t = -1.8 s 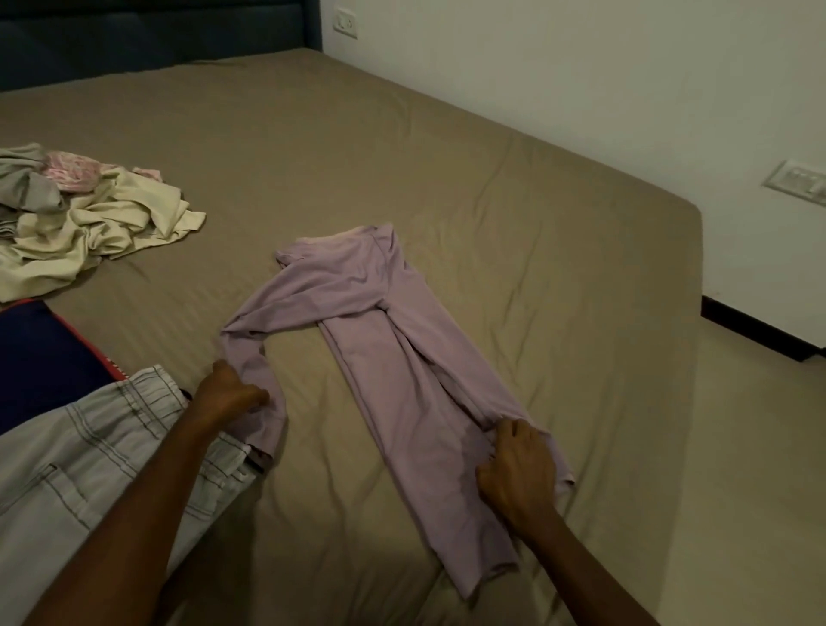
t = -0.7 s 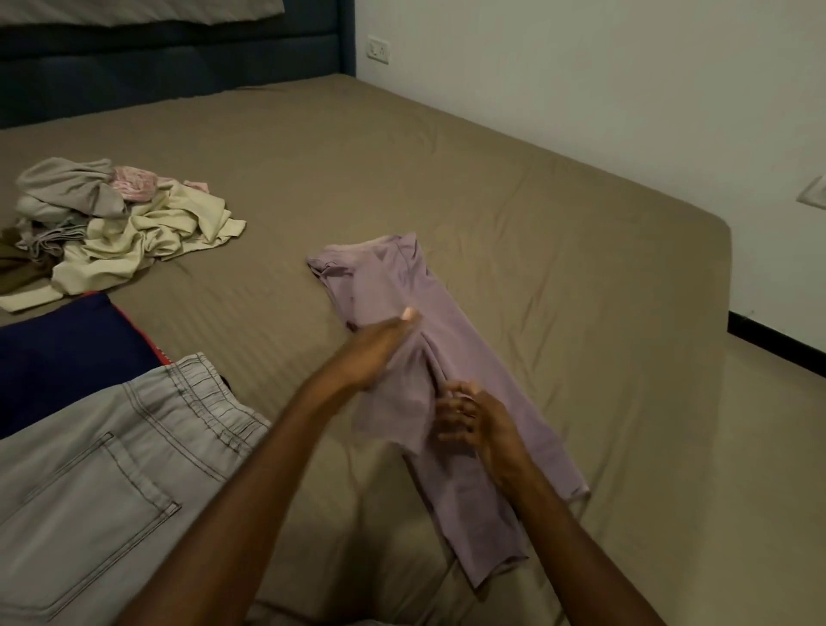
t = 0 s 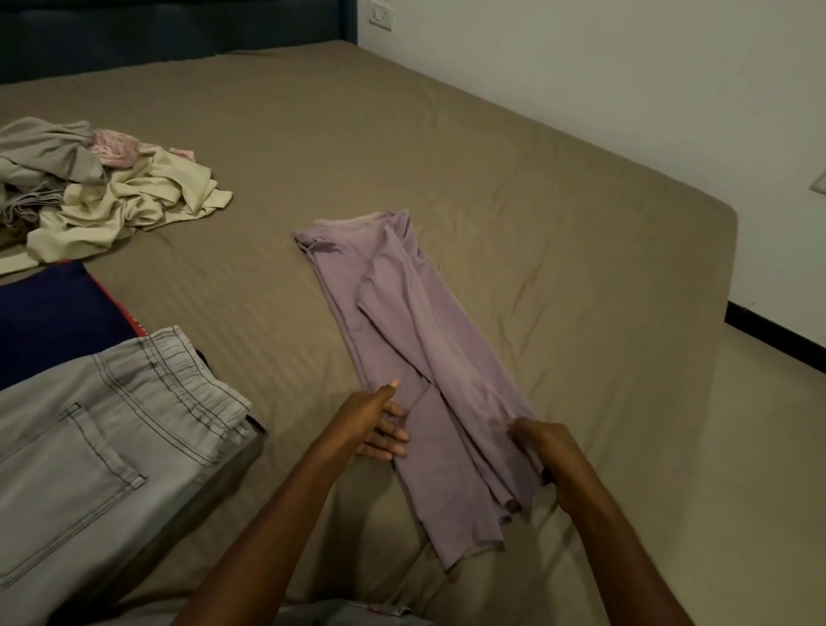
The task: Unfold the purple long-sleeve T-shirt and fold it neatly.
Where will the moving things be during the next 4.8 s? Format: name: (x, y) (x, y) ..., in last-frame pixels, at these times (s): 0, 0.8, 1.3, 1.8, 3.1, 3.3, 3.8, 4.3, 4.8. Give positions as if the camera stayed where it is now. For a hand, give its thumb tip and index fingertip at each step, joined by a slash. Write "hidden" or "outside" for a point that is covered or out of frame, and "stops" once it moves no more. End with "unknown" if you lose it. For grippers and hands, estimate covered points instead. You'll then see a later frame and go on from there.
purple long-sleeve T-shirt: (416, 361) (421, 367) (402, 314) (398, 305) (412, 382) stops
left hand: (399, 382)/(404, 418) (427, 503)/(429, 438) (407, 364)/(415, 366) (384, 345)/(387, 362) (356, 398)/(361, 385) (351, 388)/(361, 372) (363, 384)/(360, 373) (335, 394)/(345, 371) (370, 491)/(381, 427)
right hand: (508, 434)/(514, 443) (555, 447)/(532, 405) (461, 348)/(457, 348) (457, 333)/(454, 348) (474, 371)/(474, 382) (475, 371)/(474, 381) (467, 378)/(475, 383) (474, 376)/(475, 382) (502, 422)/(480, 390)

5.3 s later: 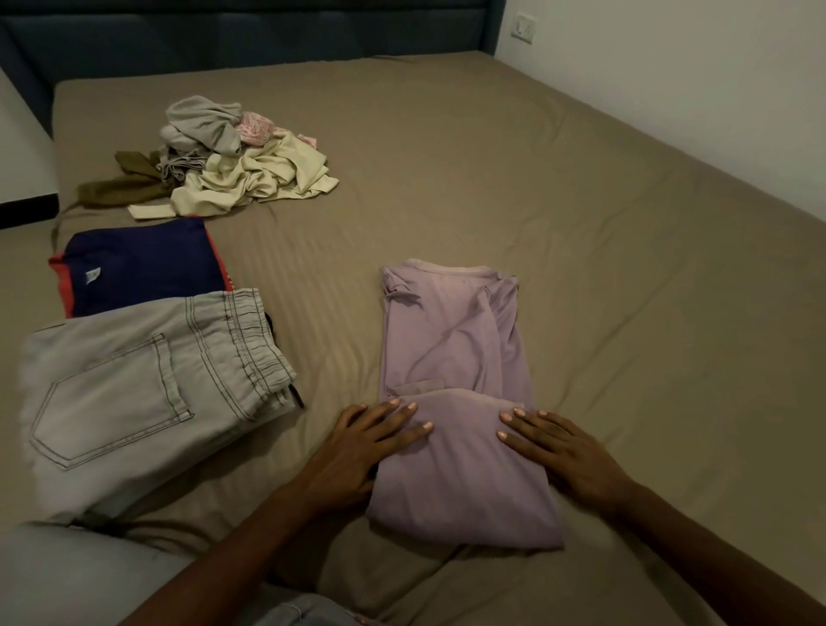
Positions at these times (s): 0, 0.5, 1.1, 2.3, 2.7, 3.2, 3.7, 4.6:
purple long-sleeve T-shirt: (458, 403) (448, 318) (452, 330) (442, 319) (439, 381) (436, 392) (450, 392) (320, 315)
left hand: (396, 464)/(427, 418) (411, 301)/(416, 314) (398, 316)/(393, 344) (328, 380)/(329, 376) (298, 365)/(346, 383) (369, 395)/(351, 395) (392, 365)/(379, 366) (207, 267)/(188, 258)
right hand: (531, 459)/(503, 426) (500, 307)/(492, 320) (498, 336)/(497, 334) (427, 279)/(412, 265) (472, 346)/(478, 373) (442, 375)/(457, 347) (476, 360)/(471, 369) (323, 264)/(321, 260)

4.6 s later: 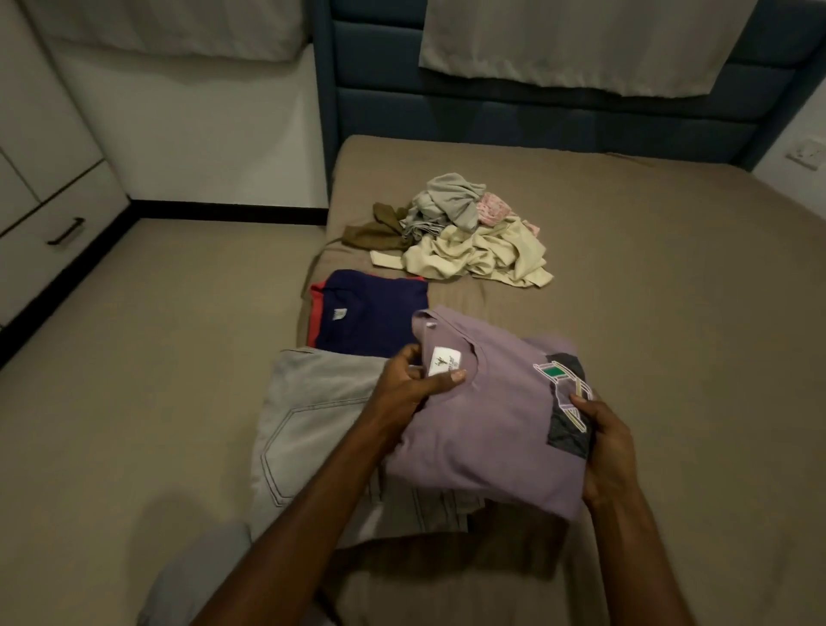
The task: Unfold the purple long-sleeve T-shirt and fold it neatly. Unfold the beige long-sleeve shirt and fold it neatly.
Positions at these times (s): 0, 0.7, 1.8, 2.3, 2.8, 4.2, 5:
purple long-sleeve T-shirt: (497, 413) (372, 322) (366, 313) stops
beige long-sleeve shirt: (480, 254) (480, 254) (480, 254) (485, 253) (551, 347) (602, 513) (638, 507)
left hand: (458, 370)/(435, 345) (339, 307)/(316, 314) (436, 282)/(430, 256) (489, 298)/(485, 302) (535, 385)/(524, 392) (546, 496)/(537, 460) (547, 309)/(491, 335)
right hand: (557, 397)/(545, 383) (426, 307)/(439, 318) (477, 284)/(490, 250) (487, 266)/(491, 267) (581, 415)/(579, 427) (744, 487)/(725, 473) outside/(820, 536)

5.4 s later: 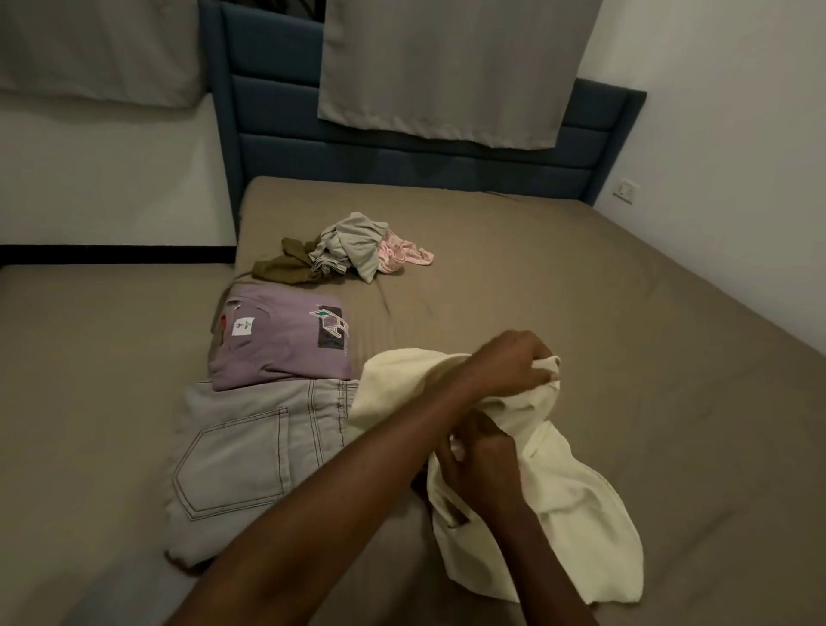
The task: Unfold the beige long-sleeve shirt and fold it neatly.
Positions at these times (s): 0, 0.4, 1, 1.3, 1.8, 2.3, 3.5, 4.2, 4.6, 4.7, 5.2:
beige long-sleeve shirt: (536, 484) (504, 496) (516, 468) (525, 465) (508, 485) (502, 478) (610, 380) (531, 412) (537, 367) (580, 336) (588, 383)
left hand: (555, 385)/(544, 382) (459, 429)/(466, 415) (398, 334)/(399, 335) (414, 290)/(406, 277) (467, 486)/(457, 453) (457, 396)/(447, 391) (530, 327)/(538, 339) (460, 201)/(407, 240) (436, 212)/(408, 213) (453, 125)/(423, 140) (485, 308)/(479, 284)
right hand: (454, 428)/(455, 425) (483, 418)/(504, 391) (558, 417)/(552, 397) (586, 414)/(581, 404) (526, 472)/(519, 433) (482, 487)/(520, 401) outside/(784, 137) (723, 355)/(728, 350) outside outside outside

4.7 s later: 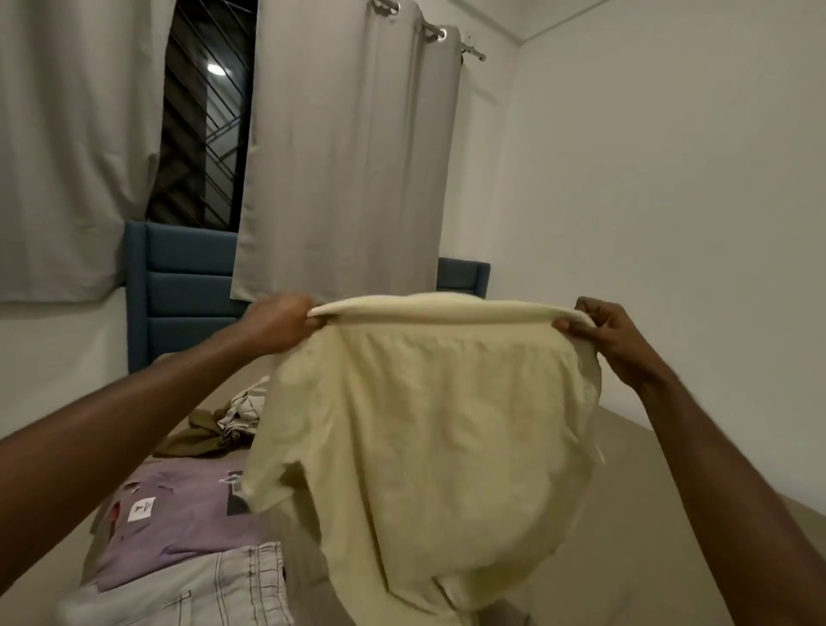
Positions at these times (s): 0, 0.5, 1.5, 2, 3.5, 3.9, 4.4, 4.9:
beige long-sleeve shirt: (439, 445) (452, 482) (521, 431) (472, 520) outside outside stops
left hand: (330, 319)/(312, 328) (364, 435)/(361, 419) (390, 161)/(388, 179) (383, 358)/(379, 367) outside outside outside outside
right hand: (557, 325)/(586, 335) (564, 351)/(568, 356) (800, 180)/(789, 181) (600, 362)/(594, 360) outside outside outside outside

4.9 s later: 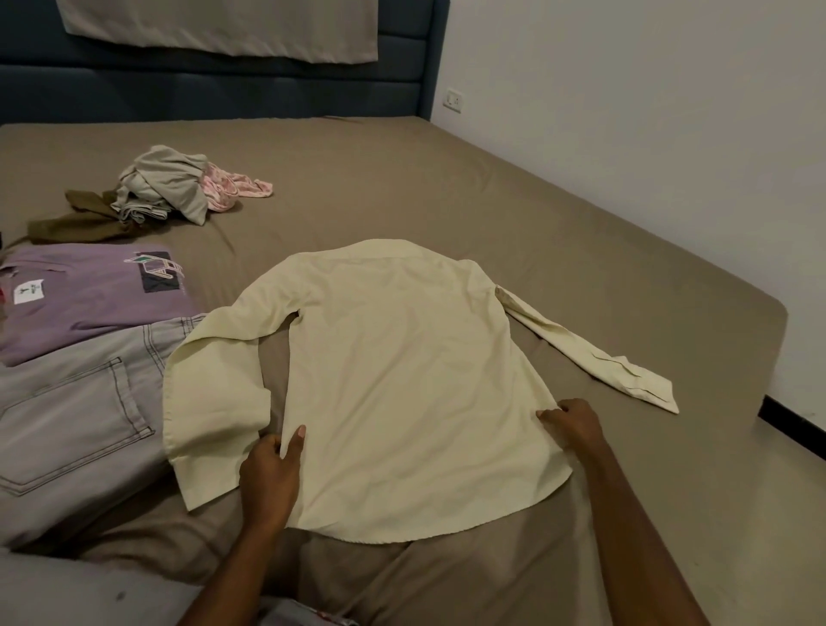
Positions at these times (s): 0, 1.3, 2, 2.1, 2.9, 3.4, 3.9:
beige long-sleeve shirt: (407, 394) (414, 403) (410, 383) (413, 384) (405, 404) (400, 410) (424, 401)
left hand: (300, 428)/(294, 459) (337, 539)/(319, 533) (213, 457)/(167, 469) (209, 459)/(183, 465) (239, 451)/(223, 440) (253, 450)/(257, 406) (291, 454)/(290, 446)
right hand: (541, 410)/(558, 422) (582, 450)/(600, 461) (404, 414)/(406, 398) (390, 407)/(404, 392) (525, 491)/(538, 443) (488, 450)/(513, 421) (313, 417)/(298, 405)

